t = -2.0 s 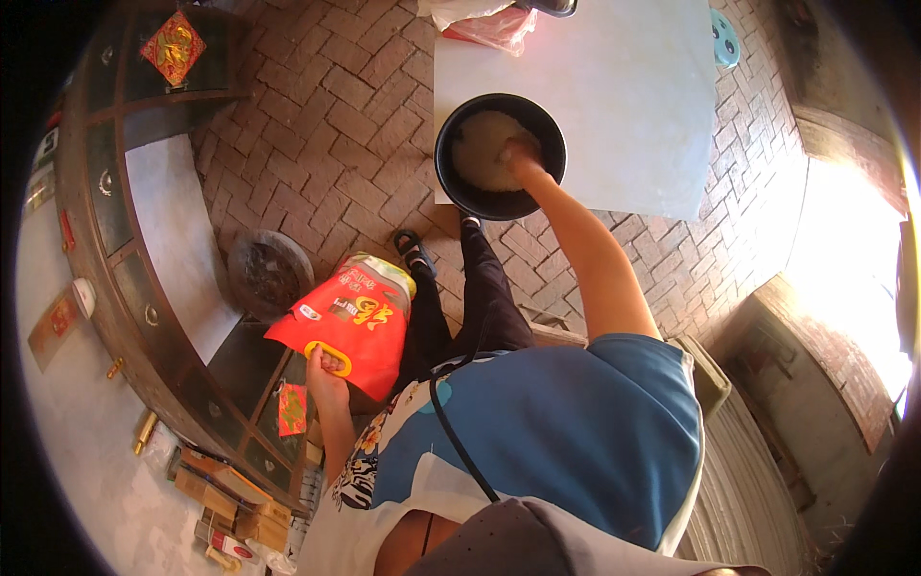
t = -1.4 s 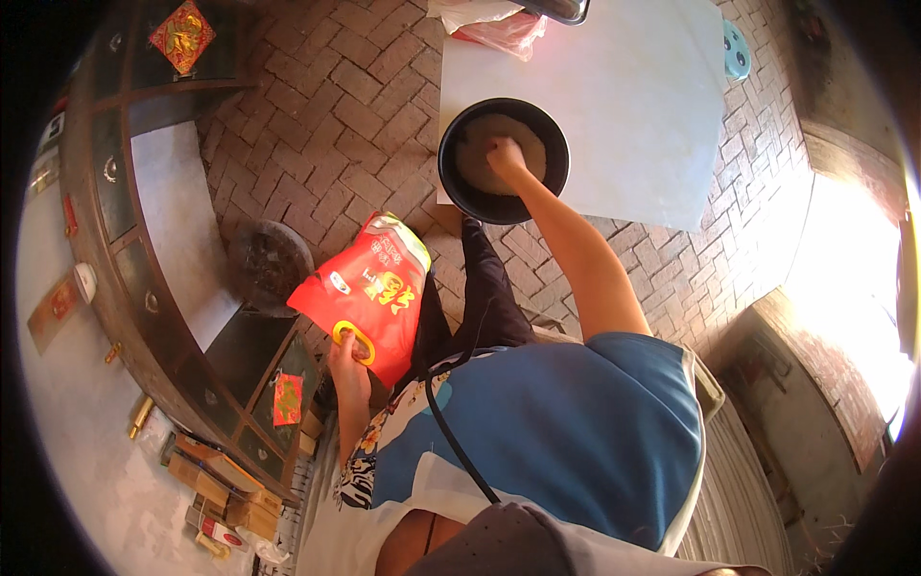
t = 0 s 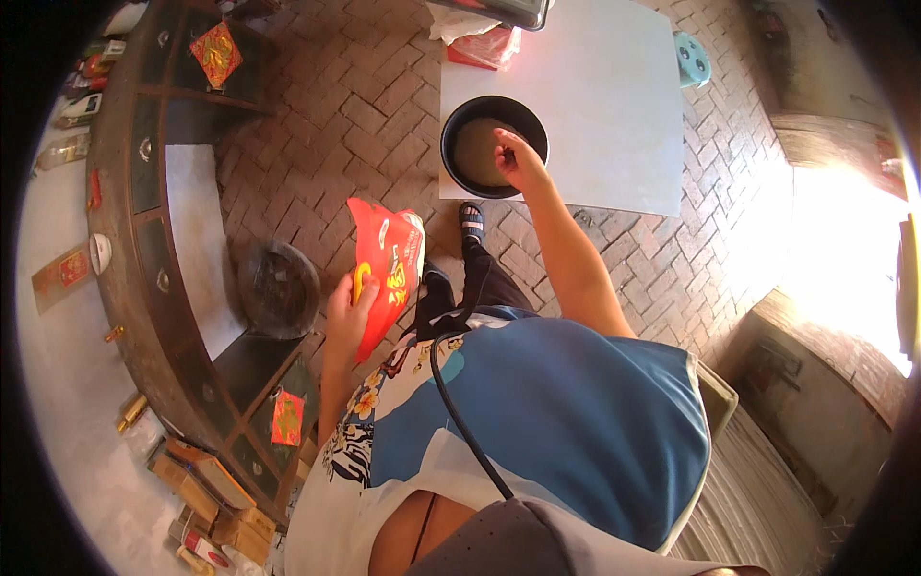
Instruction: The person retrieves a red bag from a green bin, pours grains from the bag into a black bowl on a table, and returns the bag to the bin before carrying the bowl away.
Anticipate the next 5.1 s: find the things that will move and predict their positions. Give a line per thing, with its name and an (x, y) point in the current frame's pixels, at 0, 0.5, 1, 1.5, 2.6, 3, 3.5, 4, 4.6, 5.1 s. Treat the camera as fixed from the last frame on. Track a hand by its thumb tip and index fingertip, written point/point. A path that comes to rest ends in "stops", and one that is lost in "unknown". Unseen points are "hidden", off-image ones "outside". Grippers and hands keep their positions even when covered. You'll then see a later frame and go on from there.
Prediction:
red rice bag with yellow handle: (387, 271) (372, 275) (384, 288) (472, 338) (620, 282) (582, 248) (567, 234) (581, 223) (530, 238) (517, 226)
left hand: (375, 284)/(373, 286) (367, 263)/(371, 256) (387, 272)/(388, 261) (470, 310)/(467, 297) (557, 279)/(572, 242) (528, 245)/(541, 259) (494, 276)/(512, 281) (499, 287)/(524, 285) (495, 263)/(510, 282) (487, 230)/(508, 251)
right hand: (502, 134)/(499, 131) (473, 169)/(469, 168) (507, 129)/(505, 120) (559, 322)/(550, 290) (668, 354)/(662, 345) (638, 260)/(623, 270) (617, 241)/(601, 258) (646, 192)/(637, 201) (572, 132)/(569, 145) (559, 117)/(565, 130)

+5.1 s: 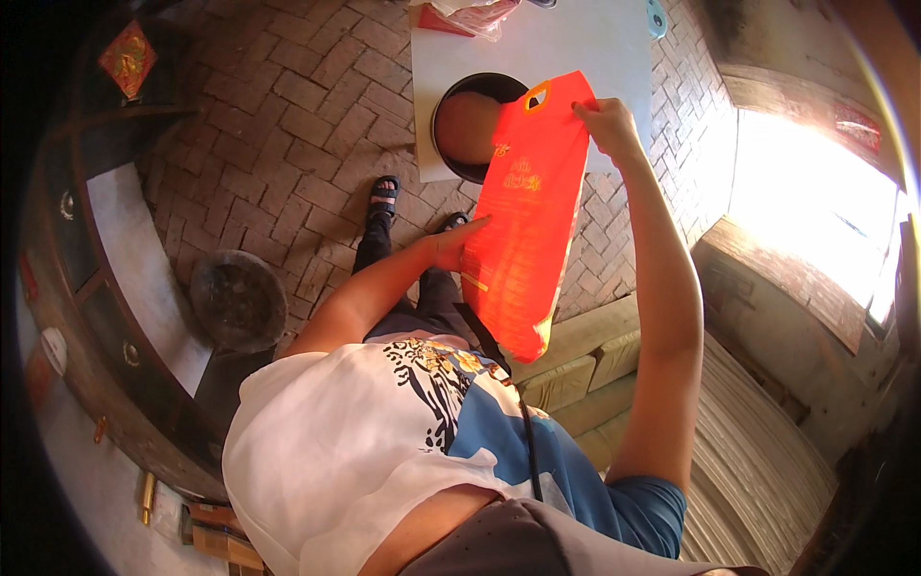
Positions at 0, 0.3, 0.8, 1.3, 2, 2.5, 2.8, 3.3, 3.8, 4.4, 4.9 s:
right hand: (576, 107)/(578, 118) (571, 95)/(577, 105) (565, 88)/(572, 97) (564, 90)/(570, 100) (566, 91)/(573, 102) (567, 92)/(573, 100) (567, 92)/(573, 100) (572, 91)/(579, 101) (577, 99)/(585, 110) (573, 97)/(581, 112) (581, 116)/(588, 129)

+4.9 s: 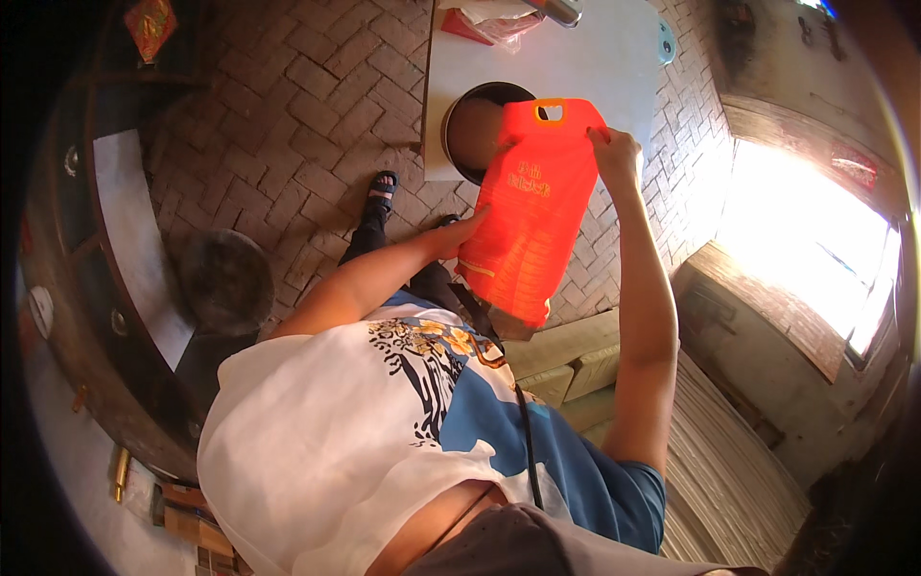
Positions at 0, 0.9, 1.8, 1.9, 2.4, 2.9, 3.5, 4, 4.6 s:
red rice bag with yellow handle: (531, 209) (542, 212) (539, 203) (543, 203) (536, 193) (541, 191) (549, 202) (539, 203) (536, 188)
left hand: (492, 209)/(510, 225) (504, 192)/(523, 208) (502, 173)/(529, 199) (502, 174)/(526, 197) (497, 174)/(523, 199) (501, 178)/(521, 200) (512, 178)/(530, 197) (513, 191)/(529, 204) (507, 176)/(524, 184)
right hand: (590, 131)/(594, 144) (612, 207)/(609, 206) (602, 167)/(600, 171) (605, 170)/(602, 174) (599, 175)/(597, 177) (602, 197)/(599, 199) (609, 234)/(603, 232) (588, 194)/(584, 203) (585, 179)/(583, 180)

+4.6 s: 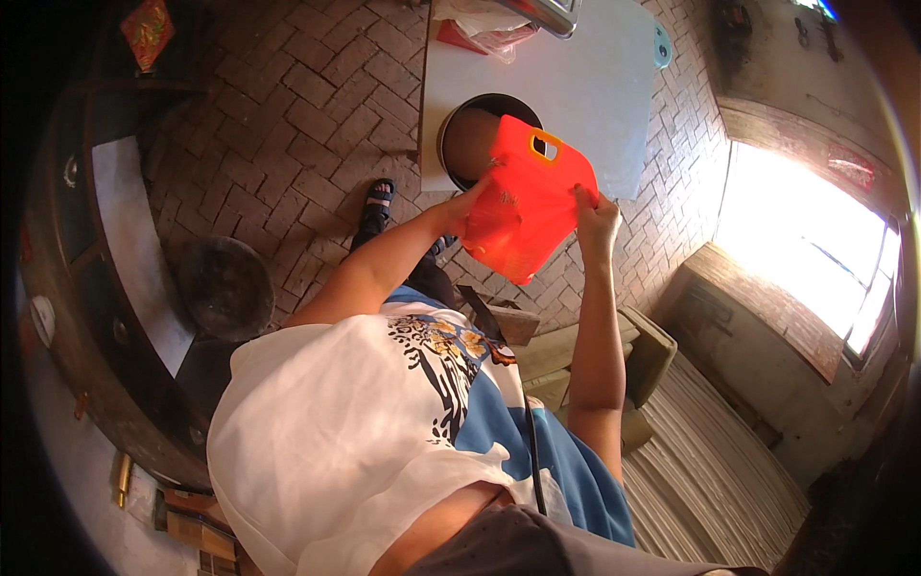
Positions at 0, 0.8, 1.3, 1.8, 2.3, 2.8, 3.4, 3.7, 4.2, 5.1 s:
red rice bag with yellow handle: (528, 199) (524, 190) (528, 194) (528, 194) (530, 220) (554, 240) (576, 267) (631, 276) (659, 187) (662, 177)
left hand: (499, 188)/(517, 195) (488, 165)/(514, 173) (491, 173)/(508, 182) (496, 170)/(514, 181) (514, 182)/(520, 181) (537, 204)/(543, 194) (548, 171)/(556, 165) (525, 134)/(525, 135) (691, 173)/(661, 155) (687, 175)/(685, 169)
right hand: (576, 190)/(575, 191) (580, 201)/(578, 204) (572, 215)/(566, 216) (568, 219)/(563, 221) (576, 264)/(574, 259) (583, 304)/(581, 295) (599, 330)/(596, 321) (657, 319)/(654, 309) (650, 230)/(656, 219) (677, 184)/(677, 189)

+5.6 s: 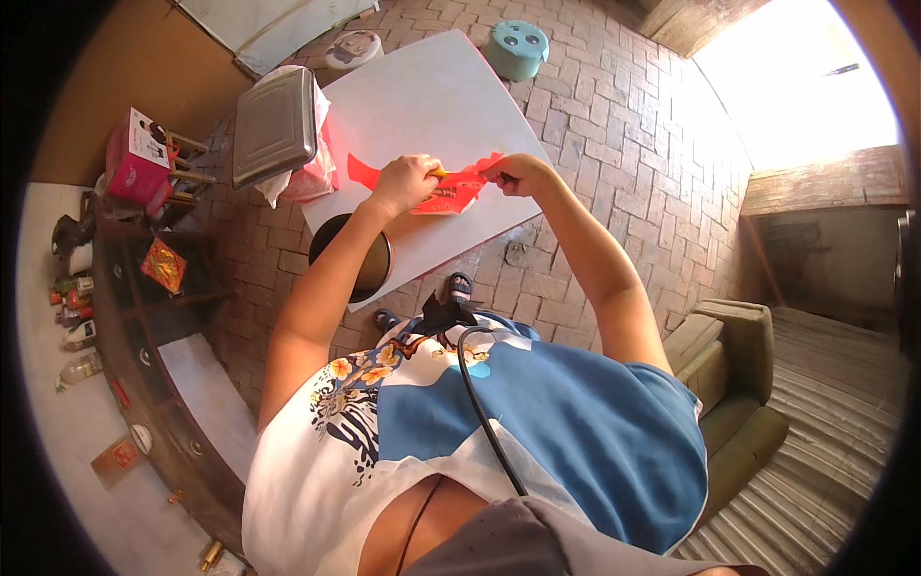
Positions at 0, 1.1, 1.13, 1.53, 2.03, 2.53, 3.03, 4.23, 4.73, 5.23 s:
red rice bag with yellow handle: (439, 186) (425, 193) (426, 193) (423, 197) (421, 199) (425, 198) (421, 197) (494, 231) (489, 397) outside
small dark bag clip: (505, 177) (492, 177) (493, 177) (489, 187) (478, 178) (480, 182) (478, 185) hidden hidden hidden
left hand: (435, 176)/(438, 171) (468, 175)/(452, 182) (468, 175)/(452, 181) (466, 176)/(451, 183) (466, 178)/(451, 183) (468, 177)/(452, 183) (467, 178)/(452, 181) (495, 209)/(484, 202) (506, 386)/(502, 371) outside
right hand: (481, 175)/(489, 172) (478, 170)/(478, 173) (479, 168)/(479, 171) (478, 180)/(479, 183) (479, 185)/(478, 182) (478, 188)/(481, 184) (480, 185)/(478, 180) (544, 414)/(541, 414) (382, 476)/(381, 472) outside

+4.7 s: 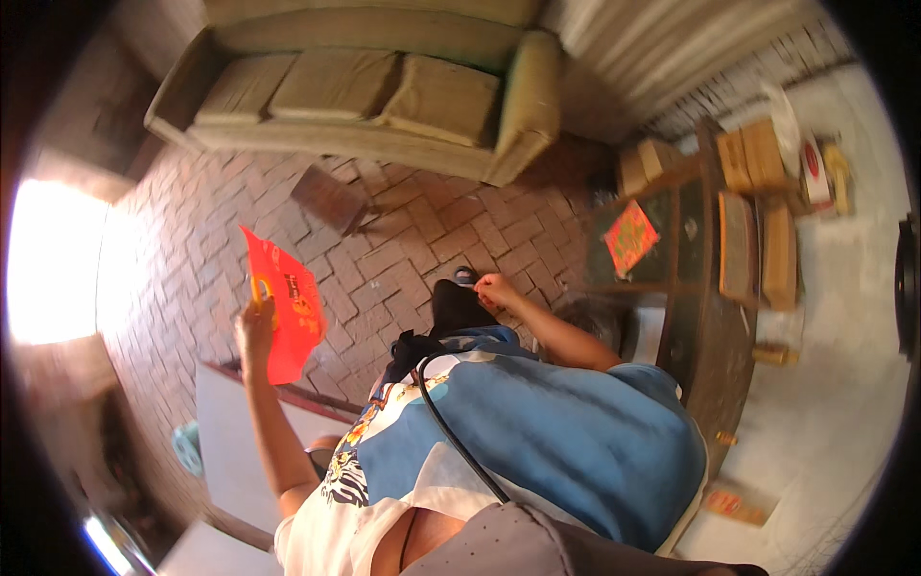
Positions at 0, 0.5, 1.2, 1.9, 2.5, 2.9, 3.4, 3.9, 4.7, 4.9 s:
red rice bag with yellow handle: (285, 305) (561, 152) (645, 114) (642, 97) (643, 92) (645, 77) (647, 65) (637, 45) (597, 55) (587, 70)
green bin lid: hidden hidden hidden hidden (579, 69) (579, 69) (572, 73) (602, 44) (606, 35) (609, 39)
pale pleated curtain: (655, 50) (655, 50) (655, 50) (675, 15) outside outside stops
left hand: (264, 306)/(262, 315) (560, 145)/(558, 150) (668, 118)/(667, 124) (660, 98)/(666, 99) (539, 67)/(534, 67) (543, 72)/(540, 73) (535, 81)/(535, 85) (567, 31)/(567, 34) (576, 18)/(580, 20) (577, 23)/(580, 25)
right hand: (467, 290)/(466, 293) (573, 176)/(571, 172) (658, 126)/(668, 122) (638, 92)/(637, 95) (645, 91)/(643, 96) (655, 81)/(652, 84) (658, 66)/(655, 69) (645, 47)/(644, 49) (582, 40)/(583, 43) (574, 62)/(576, 66)

